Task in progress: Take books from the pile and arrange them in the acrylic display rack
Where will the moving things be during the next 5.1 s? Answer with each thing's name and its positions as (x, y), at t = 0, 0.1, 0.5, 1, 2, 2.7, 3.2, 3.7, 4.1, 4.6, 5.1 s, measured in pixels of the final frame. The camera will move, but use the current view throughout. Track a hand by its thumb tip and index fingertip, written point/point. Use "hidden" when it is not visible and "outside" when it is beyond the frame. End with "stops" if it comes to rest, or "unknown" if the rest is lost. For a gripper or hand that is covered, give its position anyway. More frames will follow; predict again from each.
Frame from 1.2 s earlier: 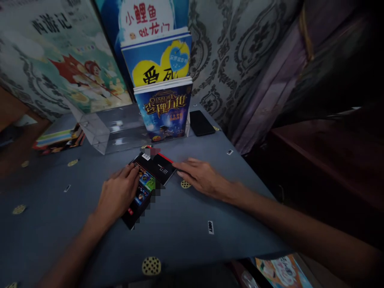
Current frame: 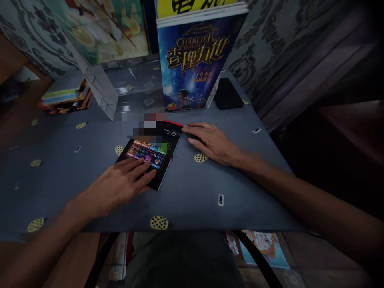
red and black folk culture magazine: (148, 152) (148, 151) (148, 149) (150, 149) (149, 149) (147, 152) (147, 153) (153, 174) (158, 195) (160, 214) (154, 200)
left hand: (150, 185)/(156, 172) (154, 186)/(158, 173) (157, 184)/(161, 172) (153, 183)/(160, 172) (152, 183)/(161, 173) (133, 145)/(134, 137) (136, 147)/(136, 137) (139, 167)/(139, 154) (145, 196)/(145, 176) (144, 224)/(145, 191) (103, 186)/(132, 177)
right hand: (189, 140)/(179, 131) (185, 140)/(175, 130) (175, 141)/(166, 131) (182, 165)/(170, 160) (177, 188)/(166, 185) (170, 176)/(162, 169) (164, 141)/(159, 131) (173, 165)/(164, 148) (184, 199)/(169, 177) (198, 219)/(172, 214) (198, 191)/(173, 188)

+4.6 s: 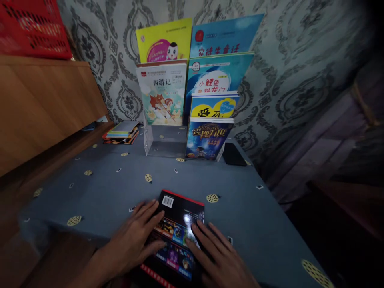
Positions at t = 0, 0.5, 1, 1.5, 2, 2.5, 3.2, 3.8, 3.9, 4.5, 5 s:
red and black folk culture magazine: (174, 238) (179, 212) (185, 169) (184, 159) (184, 160) (186, 159) (182, 165) (181, 170) (180, 170) (182, 164) (182, 163)
left hand: (161, 241)/(166, 212) (151, 192)/(163, 194) (164, 157)/(173, 160) (168, 149)/(175, 153) (178, 168)/(175, 162) (178, 169)/(171, 158) (167, 155)/(175, 159) (165, 154)/(169, 155) (165, 154)/(169, 156) (165, 154)/(169, 151) (166, 154)/(168, 154)
right hand: (207, 260)/(184, 241) (210, 211)/(193, 206) (204, 163)/(195, 172) (205, 156)/(201, 168) (194, 170)/(193, 165) (196, 171)/(194, 167) (195, 171)/(186, 165) (194, 171)/(189, 184) (194, 171)/(189, 184) (195, 165)/(188, 174) (198, 163)/(192, 164)

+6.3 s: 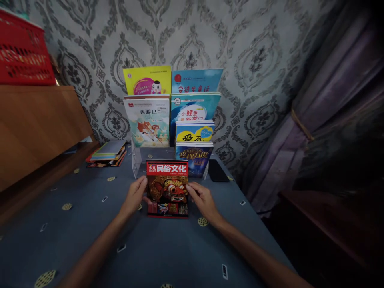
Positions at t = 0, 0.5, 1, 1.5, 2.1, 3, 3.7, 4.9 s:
red and black folk culture magazine: (167, 189) (159, 185) (159, 184) (153, 161) (146, 135) (148, 142) stops
left hand: (153, 180)/(155, 180) (151, 183)/(149, 176) (146, 183)/(145, 183) (140, 163)/(138, 162) (136, 137)/(133, 133) (137, 143)/(133, 136) stops
right hand: (185, 185)/(187, 197) (179, 188)/(173, 184) (179, 189)/(172, 183) (171, 167)/(166, 165) (165, 139)/(161, 139) (160, 147)/(160, 133) (160, 149)/(159, 137) (164, 152)/(159, 142)

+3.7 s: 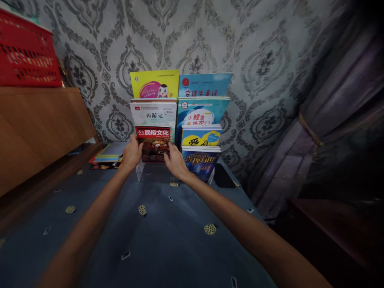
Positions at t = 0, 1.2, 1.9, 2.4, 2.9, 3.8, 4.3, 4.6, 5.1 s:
left hand: (141, 143)/(138, 139) (141, 145)/(136, 139) (136, 137)/(137, 142) stops
right hand: (165, 153)/(164, 140) (169, 156)/(164, 146) (167, 154)/(163, 145) (166, 157)/(162, 148) stops

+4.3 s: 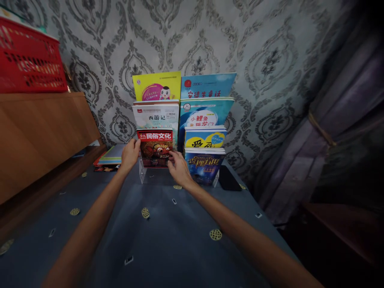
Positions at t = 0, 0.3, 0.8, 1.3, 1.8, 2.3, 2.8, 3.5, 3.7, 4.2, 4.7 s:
grey notebook: (115, 151) (115, 151) (115, 151) (115, 151) (115, 151) (115, 151) (115, 151) (118, 151) (119, 150) (118, 150) (110, 161)
left hand: (139, 139)/(141, 147) (139, 138)/(141, 147) (139, 139)/(140, 148) (138, 141)/(139, 150) (138, 145)/(140, 152) (139, 151)/(140, 153) (128, 161)/(129, 162) (127, 159)/(124, 156) (127, 157)/(123, 156) (125, 157)/(123, 158) (118, 169)/(118, 170)
right hand: (169, 161)/(165, 151) (168, 158)/(165, 150) (169, 160)/(165, 152) (168, 161)/(165, 153) (169, 162)/(165, 154) (170, 165)/(166, 157) (171, 177)/(165, 170) (169, 209)/(161, 205) (169, 210)/(162, 205) stops

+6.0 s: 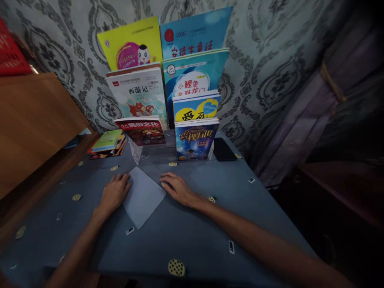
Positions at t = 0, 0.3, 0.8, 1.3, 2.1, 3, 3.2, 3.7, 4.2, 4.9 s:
grey notebook: (141, 196) (157, 204) (212, 209) (217, 206) (215, 206) (202, 216) (202, 217) (200, 219) (201, 220) (202, 231)
left hand: (130, 182)/(130, 177) (140, 192)/(138, 188) (179, 204)/(175, 204) (192, 202)/(194, 200) (176, 203)/(176, 199) (177, 205)/(183, 199) (176, 212)/(183, 202) (174, 214)/(183, 202) (176, 214)/(183, 201) (172, 263)/(197, 251)
right hand: (162, 184)/(158, 182) (182, 176)/(176, 176) (213, 171)/(205, 171) (201, 202)/(189, 193) (223, 198)/(213, 187) (215, 225)/(214, 231) (184, 206)/(176, 196) (191, 195)/(184, 184) (222, 270)/(202, 232) outside/(214, 280)

